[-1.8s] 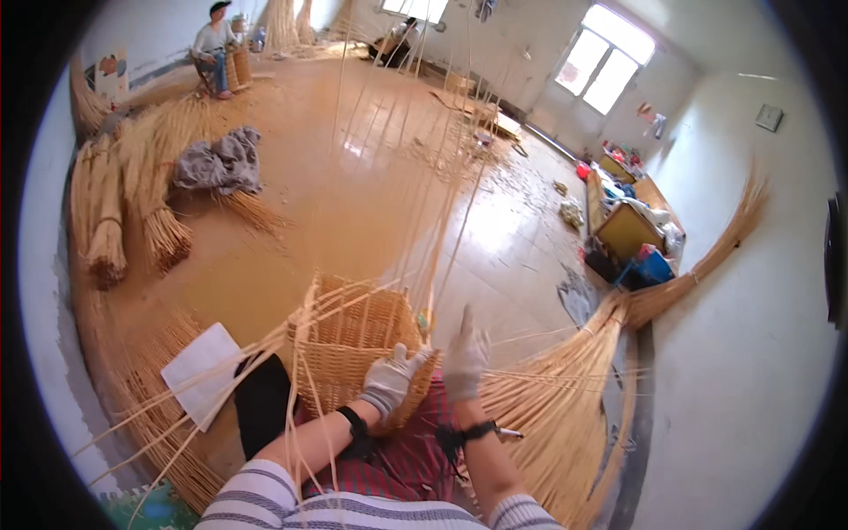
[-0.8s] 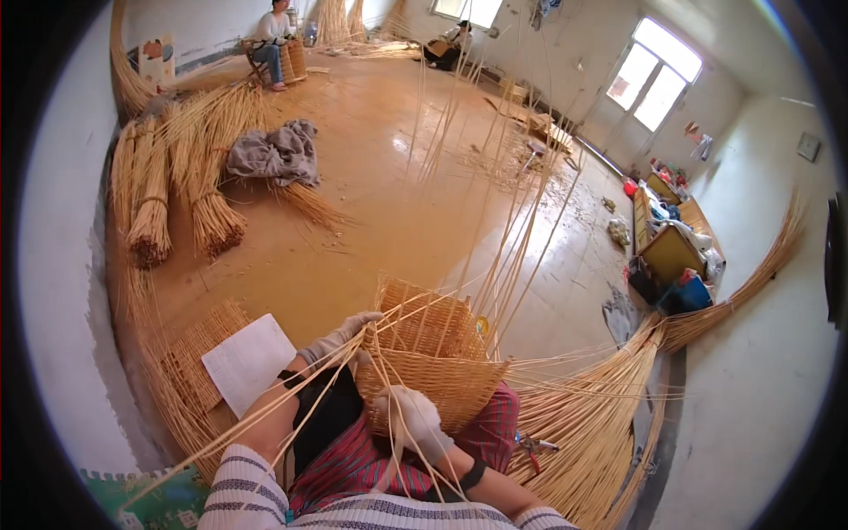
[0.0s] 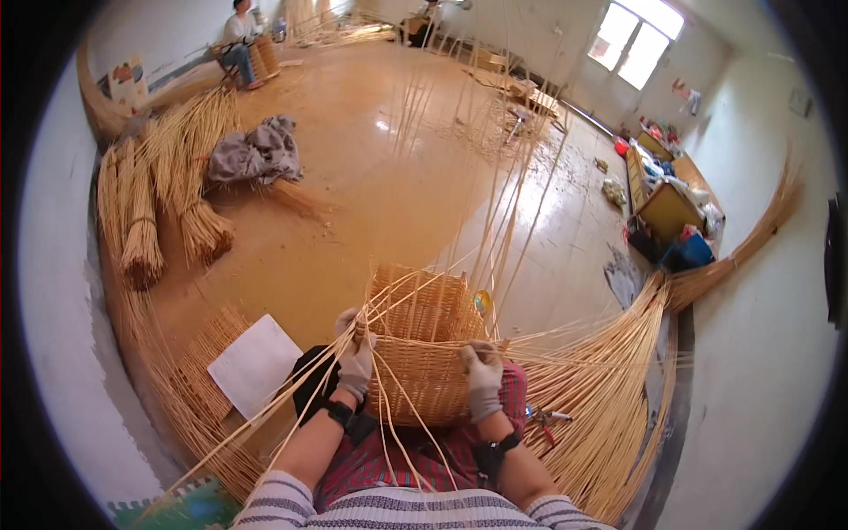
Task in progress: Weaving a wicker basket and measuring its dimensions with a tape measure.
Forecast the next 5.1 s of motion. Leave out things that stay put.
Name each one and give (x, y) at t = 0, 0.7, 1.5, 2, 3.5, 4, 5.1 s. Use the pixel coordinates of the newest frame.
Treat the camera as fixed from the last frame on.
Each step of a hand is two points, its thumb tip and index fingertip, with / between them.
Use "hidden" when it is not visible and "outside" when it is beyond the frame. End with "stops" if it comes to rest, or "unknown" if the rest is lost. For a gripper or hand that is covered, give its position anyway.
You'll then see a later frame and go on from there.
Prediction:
left hand: (371, 342)/(360, 324) (420, 334)/(412, 326) (457, 341)/(450, 337) (369, 364)/(367, 345) (390, 332)/(387, 316) (398, 331)/(392, 323) (475, 349)/(488, 331)
right hand: (463, 350)/(464, 348) (491, 328)/(496, 320) (459, 354)/(470, 322) (414, 344)/(418, 320) (440, 337)/(435, 332) (463, 344)/(458, 335) (540, 299)/(549, 284)

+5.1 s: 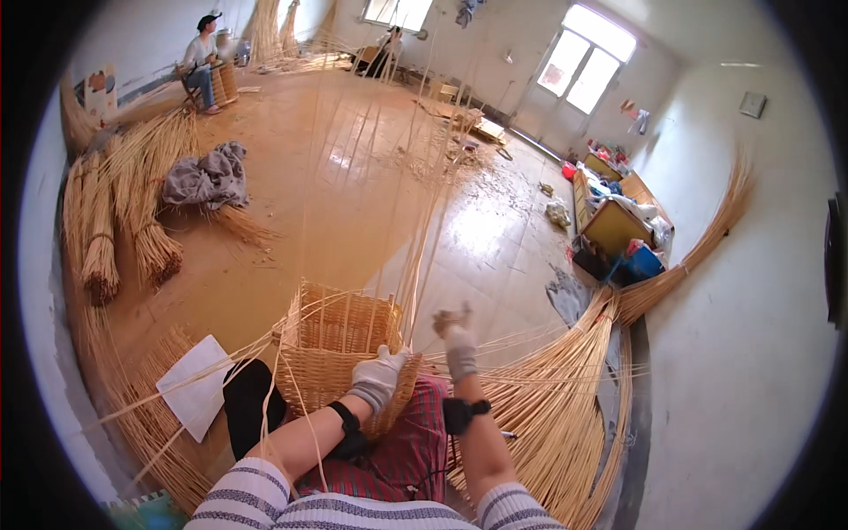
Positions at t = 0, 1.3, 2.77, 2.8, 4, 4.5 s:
left hand: (393, 364)/(407, 347) (399, 365)/(410, 348) (295, 354)/(289, 338) (296, 353)/(289, 339) (290, 367)/(278, 352) (308, 366)/(303, 332)
right hand: (456, 314)/(464, 299) (414, 346)/(420, 346) (327, 334)/(326, 316) (317, 324)/(315, 300) (343, 374)/(341, 353) (327, 384)/(329, 351)

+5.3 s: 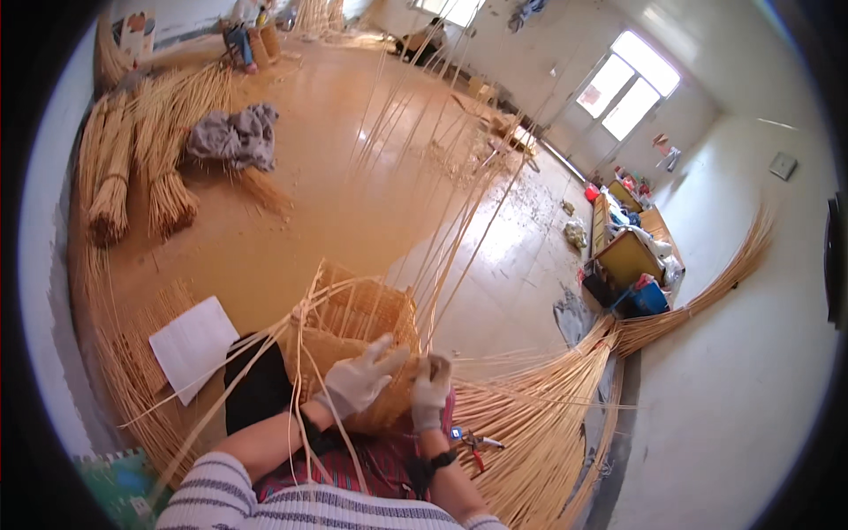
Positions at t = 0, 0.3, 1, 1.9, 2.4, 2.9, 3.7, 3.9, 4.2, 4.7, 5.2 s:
left hand: (385, 375)/(396, 342) (372, 368)/(395, 340) (296, 337)/(278, 322) (298, 328)/(293, 316) (324, 370)/(328, 336) (328, 367)/(332, 329) (345, 358)/(344, 330) (364, 345)/(364, 344) (369, 345)/(362, 343) (371, 341)/(362, 337) (415, 368)/(427, 354)
right hand: (426, 360)/(432, 349) (449, 329)/(462, 310) (296, 409)/(282, 396) (284, 387)/(274, 367) (372, 335)/(366, 329) (385, 338)/(394, 317) (404, 362)/(397, 360) (382, 367)/(386, 366) (346, 379)/(349, 372) (431, 324)/(460, 307) (447, 354)/(461, 335)

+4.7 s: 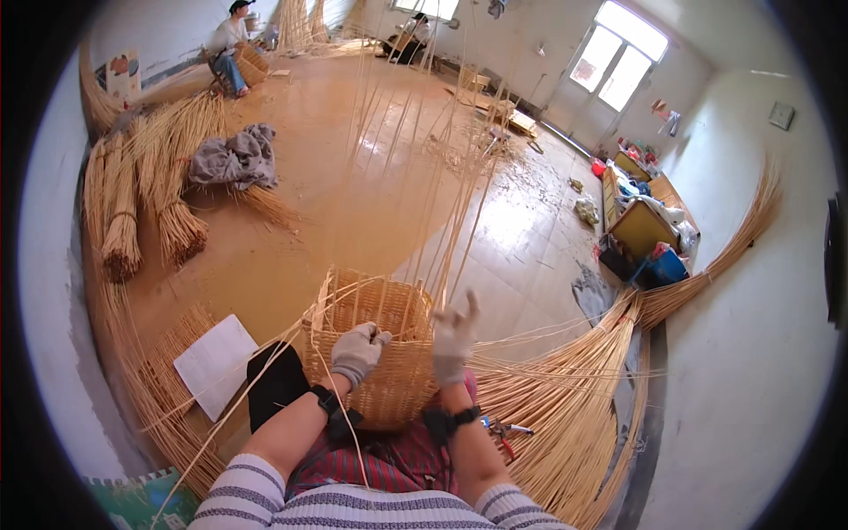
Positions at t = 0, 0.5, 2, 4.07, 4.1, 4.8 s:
left hand: (384, 337)/(376, 334) (431, 359)/(442, 345) (329, 326)/(323, 319) (315, 351)/(309, 324) (315, 350)/(309, 323) (312, 348)/(304, 333)
right hand: (440, 313)/(467, 294) (461, 342)/(473, 322) (389, 320)/(400, 300) (335, 279)/(348, 277) (332, 273)/(346, 273) (333, 290)/(355, 268)

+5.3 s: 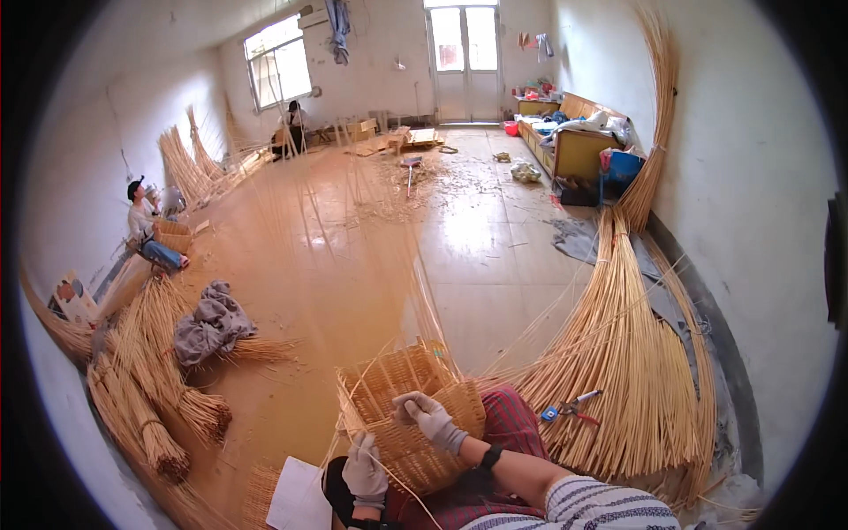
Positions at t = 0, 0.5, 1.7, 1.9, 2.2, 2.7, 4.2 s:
left hand: (376, 451)/(369, 438) (380, 450)/(369, 420) (386, 443)/(379, 439) (346, 445)/(340, 446) (348, 447)/(348, 447) (363, 439)/(346, 432) (396, 409)/(391, 414)
right hand: (406, 405)/(396, 401) (384, 381)/(384, 353) (462, 411)/(458, 402) (399, 460)/(393, 457) (353, 483)/(337, 472) (362, 476)/(354, 470) (431, 406)/(429, 390)

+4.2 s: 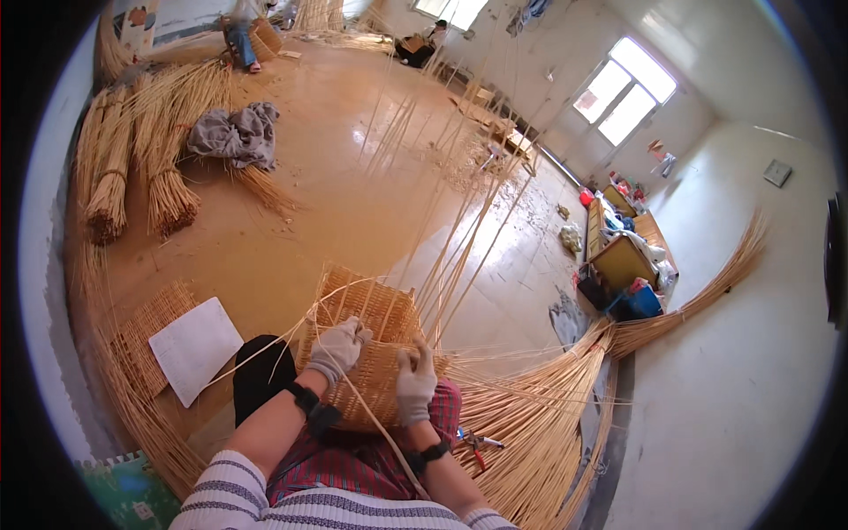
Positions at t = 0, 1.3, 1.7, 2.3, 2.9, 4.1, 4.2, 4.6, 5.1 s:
left hand: (366, 335)/(357, 336) (307, 332)/(299, 328) (306, 345)/(303, 341) (337, 363)/(344, 327) (328, 359)/(344, 326) (301, 334)/(295, 332) (299, 337)/(295, 333) (333, 326)/(317, 314) (328, 316)/(313, 311)
right hand: (400, 355)/(408, 340) (354, 380)/(348, 367) (340, 359)/(332, 346) (363, 291)/(367, 268) (398, 317)/(397, 304) (295, 376)/(286, 356) (288, 379)/(277, 364) (365, 342)/(363, 339) (396, 352)/(396, 343)

